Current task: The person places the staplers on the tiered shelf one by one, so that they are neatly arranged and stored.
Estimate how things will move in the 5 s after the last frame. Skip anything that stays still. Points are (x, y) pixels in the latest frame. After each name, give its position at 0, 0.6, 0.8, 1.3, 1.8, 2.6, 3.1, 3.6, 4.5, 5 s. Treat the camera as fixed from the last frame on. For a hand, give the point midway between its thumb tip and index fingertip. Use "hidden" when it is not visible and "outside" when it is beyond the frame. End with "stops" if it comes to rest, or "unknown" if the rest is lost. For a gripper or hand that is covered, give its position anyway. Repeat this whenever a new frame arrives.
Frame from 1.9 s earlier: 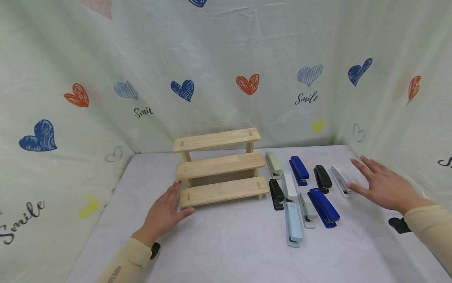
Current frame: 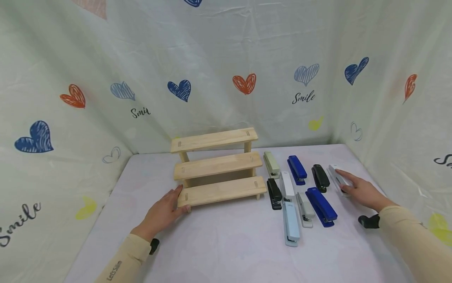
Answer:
white stapler: (339, 180) (338, 178) (338, 178) (333, 165) (306, 139) (226, 137) (213, 143) (202, 142) (197, 143) (195, 142)
right hand: (337, 178) (340, 176) (342, 175) (337, 164) (308, 138) (225, 135) (209, 139) (198, 138) (193, 146) (190, 146)

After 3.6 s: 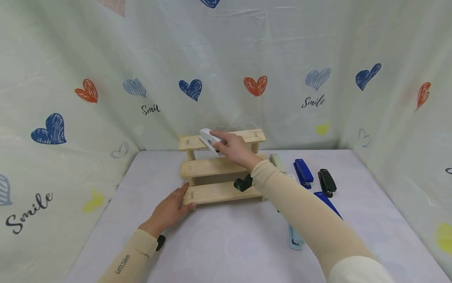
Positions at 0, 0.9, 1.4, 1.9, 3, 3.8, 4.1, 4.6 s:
white stapler: (211, 141) (205, 142) (204, 141) stops
right hand: (208, 137) (202, 145) (199, 145) (196, 144) (236, 146) (326, 168) (331, 173) (329, 180)

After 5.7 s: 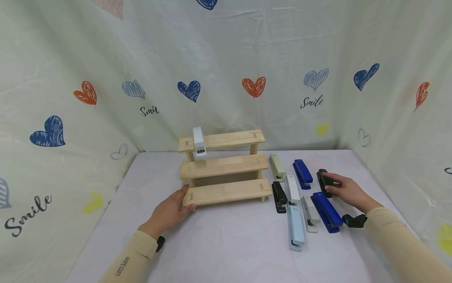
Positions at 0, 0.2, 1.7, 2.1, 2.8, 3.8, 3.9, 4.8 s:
black stapler: (326, 182) (325, 182) (325, 183) (328, 182) (330, 161) (252, 136) (245, 136) (223, 137)
right hand: (324, 183) (324, 182) (322, 186) (326, 185) (327, 163) (248, 137) (240, 137) (216, 138)

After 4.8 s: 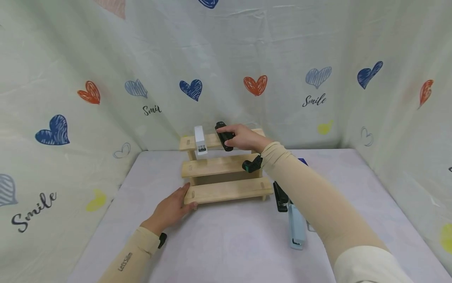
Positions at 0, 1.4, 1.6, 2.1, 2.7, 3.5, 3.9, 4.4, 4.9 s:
right hand: (218, 137) (218, 133) (218, 134) (222, 134) (223, 133) (285, 147) (310, 169) (326, 191) (325, 201)

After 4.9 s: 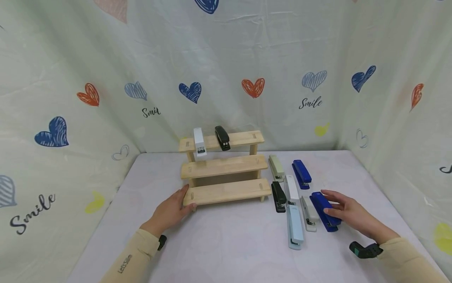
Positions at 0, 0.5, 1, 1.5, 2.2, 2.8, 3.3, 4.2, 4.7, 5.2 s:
right hand: (322, 201) (322, 206) (322, 211) (321, 211) (320, 209) (320, 209) (321, 207) (320, 208) (320, 209) (321, 205)

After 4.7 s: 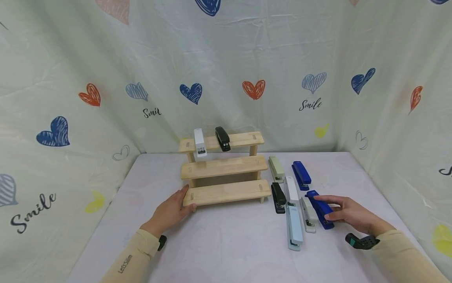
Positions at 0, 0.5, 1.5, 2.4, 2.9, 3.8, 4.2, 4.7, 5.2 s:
large dark blue stapler: (321, 209) (321, 206) (322, 205) (315, 169) (282, 138) (250, 138) (247, 138) stops
right hand: (319, 210) (320, 206) (321, 206) (315, 168) (281, 135) (245, 131) (244, 131) stops

